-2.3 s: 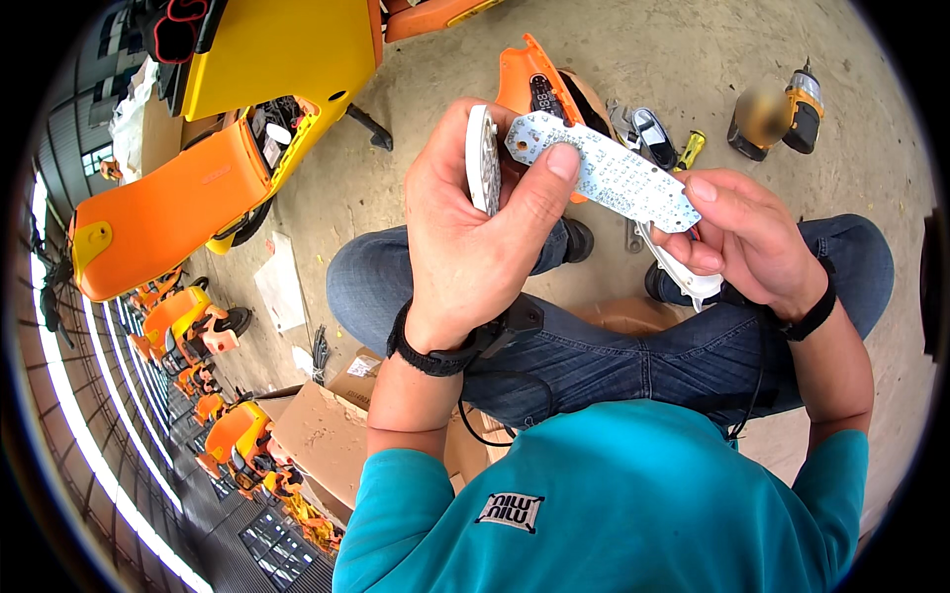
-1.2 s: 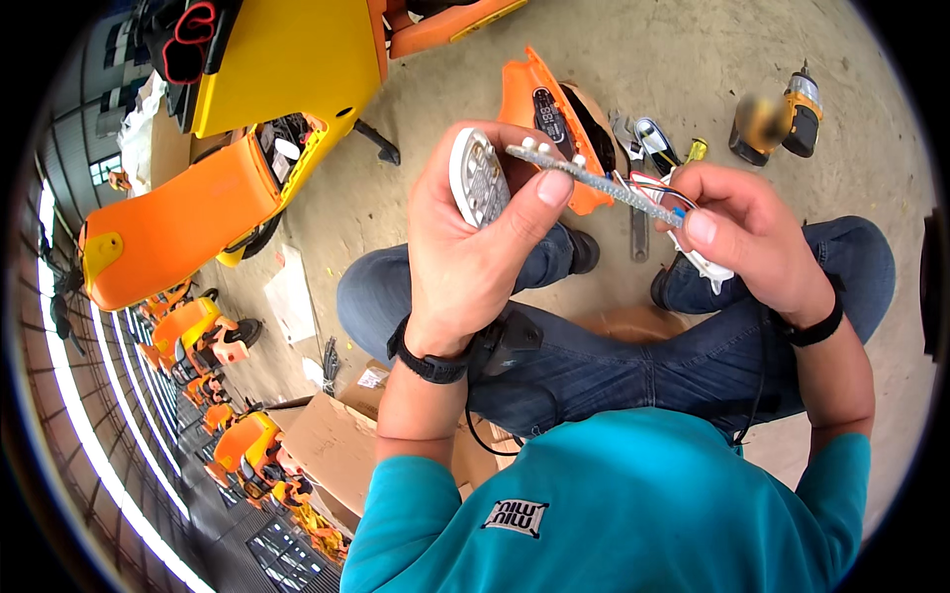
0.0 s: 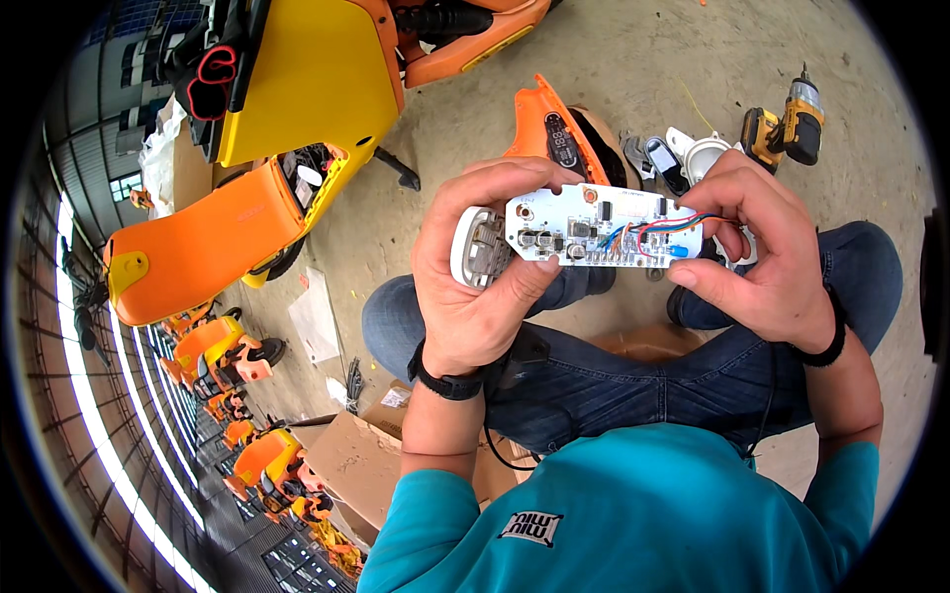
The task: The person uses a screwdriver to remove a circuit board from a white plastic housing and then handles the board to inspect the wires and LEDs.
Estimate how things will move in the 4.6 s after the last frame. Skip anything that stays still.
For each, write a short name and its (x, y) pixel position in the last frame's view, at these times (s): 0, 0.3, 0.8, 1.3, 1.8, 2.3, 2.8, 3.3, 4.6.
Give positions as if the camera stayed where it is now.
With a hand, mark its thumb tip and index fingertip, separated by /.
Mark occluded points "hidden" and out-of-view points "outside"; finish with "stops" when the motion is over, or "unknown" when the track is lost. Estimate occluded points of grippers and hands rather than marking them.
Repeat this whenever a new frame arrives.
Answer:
white circuit board with wires: (603, 227) (604, 225) (605, 225) (606, 224) (608, 223) (610, 228) (606, 220) (608, 211) (581, 230)
white plastic housing: (708, 166) (707, 167) (710, 166) (709, 163) (711, 161) (723, 156) (719, 158) (719, 160) (685, 203)
left hand: (576, 272)/(526, 169) (579, 271)/(534, 168) (575, 265)/(533, 171) (567, 256)/(535, 172) (563, 279)/(530, 167) (555, 281)/(533, 185) (548, 273)/(520, 170) (549, 254)/(511, 153) (582, 282)/(540, 149)
right hand: (678, 271)/(693, 213) (679, 270)/(695, 212) (679, 270)/(695, 212) (680, 268)/(697, 213) (681, 270)/(697, 212) (680, 271)/(703, 209) (680, 267)/(699, 207) (683, 261)/(700, 206) (658, 295)/(669, 223)

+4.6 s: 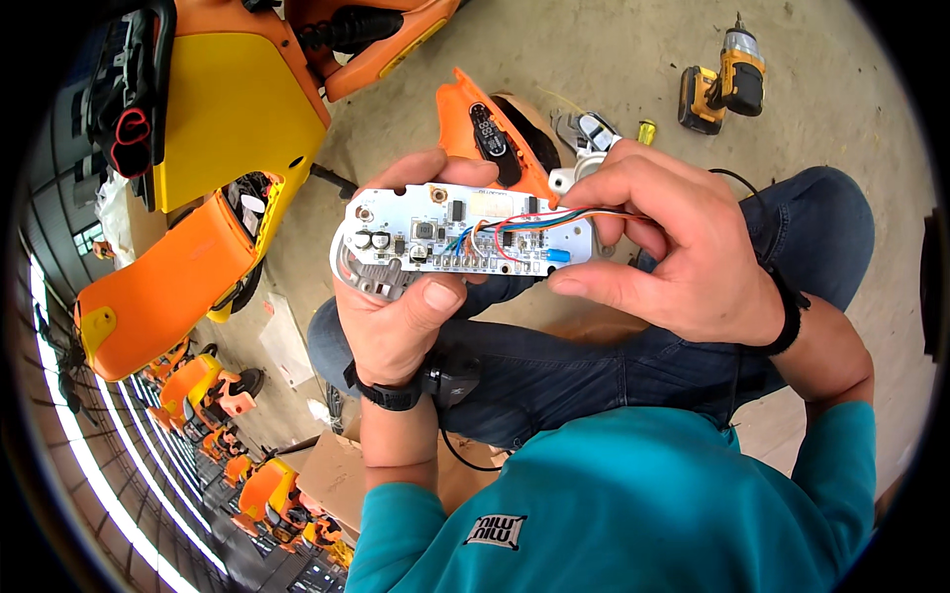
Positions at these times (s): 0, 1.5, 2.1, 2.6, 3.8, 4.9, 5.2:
white circuit board with wires: (466, 230) (491, 247) (496, 260) (513, 259) (511, 248) (514, 247) (515, 238)
white oval plastic grid plate: (371, 271) (428, 230) (430, 236) (447, 251) (441, 241) stops
white plastic housing: (589, 178) (588, 184) (580, 206) (585, 194) (591, 193) (594, 183) (591, 177)
left hand: (456, 290)/(419, 151) (414, 221)/(506, 144) (432, 237)/(510, 150) (465, 259)/(511, 147) (470, 258)/(507, 151) (488, 264)/(506, 160) (489, 252)/(503, 152)
right hand: (575, 284)/(572, 203) (600, 243)/(595, 221) (595, 264)/(594, 235) (595, 277)/(592, 247) (596, 285)/(558, 243) (598, 271)/(560, 233) (592, 264)/(571, 210)

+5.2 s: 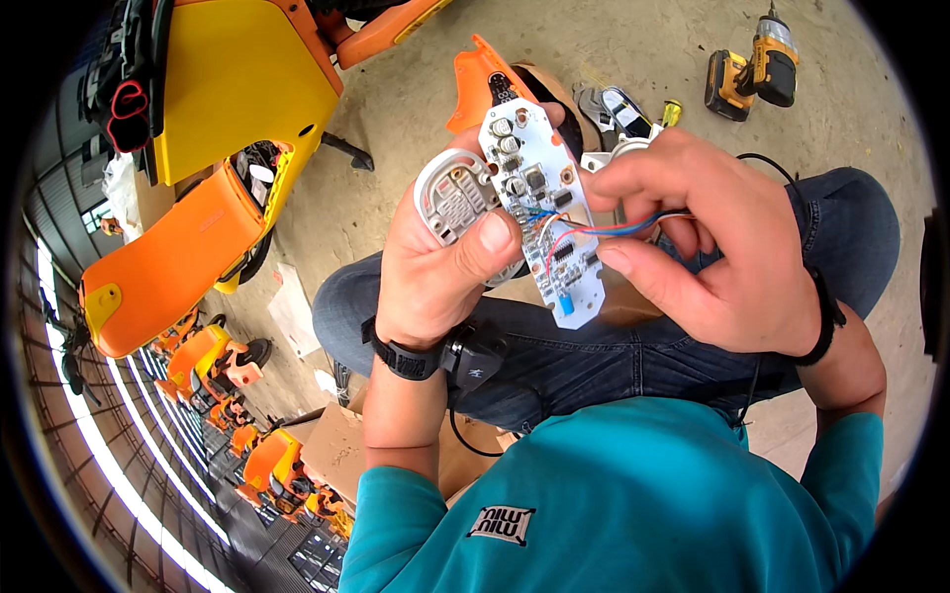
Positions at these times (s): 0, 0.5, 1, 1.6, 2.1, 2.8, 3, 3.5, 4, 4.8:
white circuit board with wires: (543, 213) (568, 191) (658, 120) (634, 153) (590, 176) (583, 170) (584, 171) (568, 181) (569, 181) (571, 174)
white oval plastic grid plate: (465, 209) (481, 196) (468, 176) (481, 173) (546, 173) (565, 170) (566, 166) (556, 182) (550, 182) (554, 164)
white plastic housing: (629, 153) (616, 171) (603, 189) (627, 215) (645, 235) (635, 245) (634, 209) (624, 119) hidden hidden
left hand: (516, 228)/(531, 118) (497, 159)/(541, 120) (436, 142)/(498, 104) (408, 140)/(509, 85) (576, 192)/(553, 108) (601, 204)/(576, 138) (596, 195)/(581, 138) (540, 152)/(588, 143) (512, 139)/(588, 129) (565, 164)/(592, 139)
right hand: (624, 248)/(607, 186) (609, 213)/(613, 204) (678, 118)/(629, 99) (654, 164)/(633, 156) (614, 190)/(604, 183) (601, 197)/(595, 193) (598, 197)/(596, 192) (594, 203)/(604, 190) (597, 204)/(605, 184) (607, 197)/(606, 175)

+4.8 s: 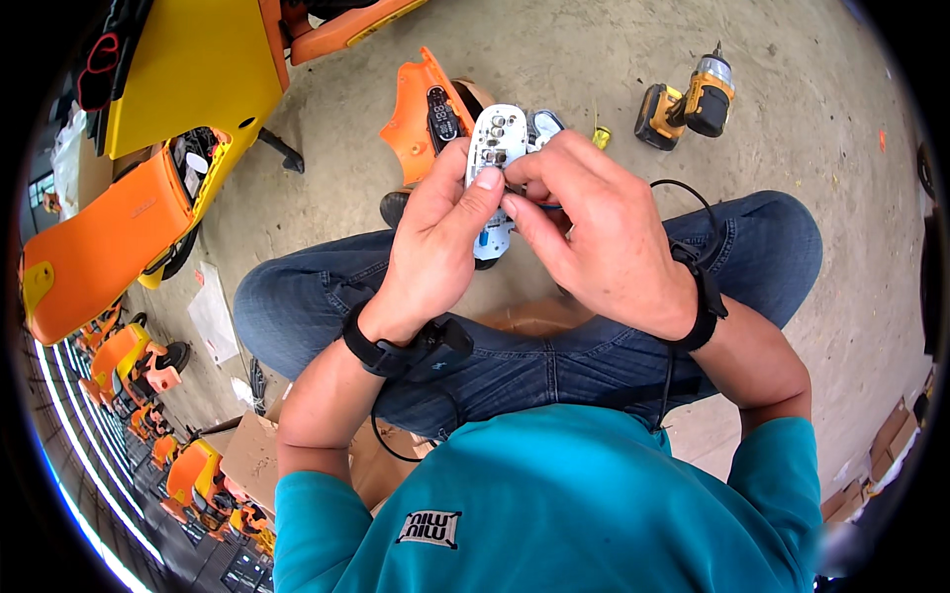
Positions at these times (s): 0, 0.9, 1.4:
white circuit board with wires: (496, 181) (455, 155) (460, 159)
white oval plastic grid plate: (481, 170) (437, 162) (441, 165)
white plastic housing: hidden (495, 244) (546, 229)
left hand: (491, 171)/(519, 151) (427, 133)/(478, 117) (434, 137)/(486, 118)
right hand: (528, 205)/(529, 184) (508, 220)/(512, 210) (494, 234)/(499, 224)

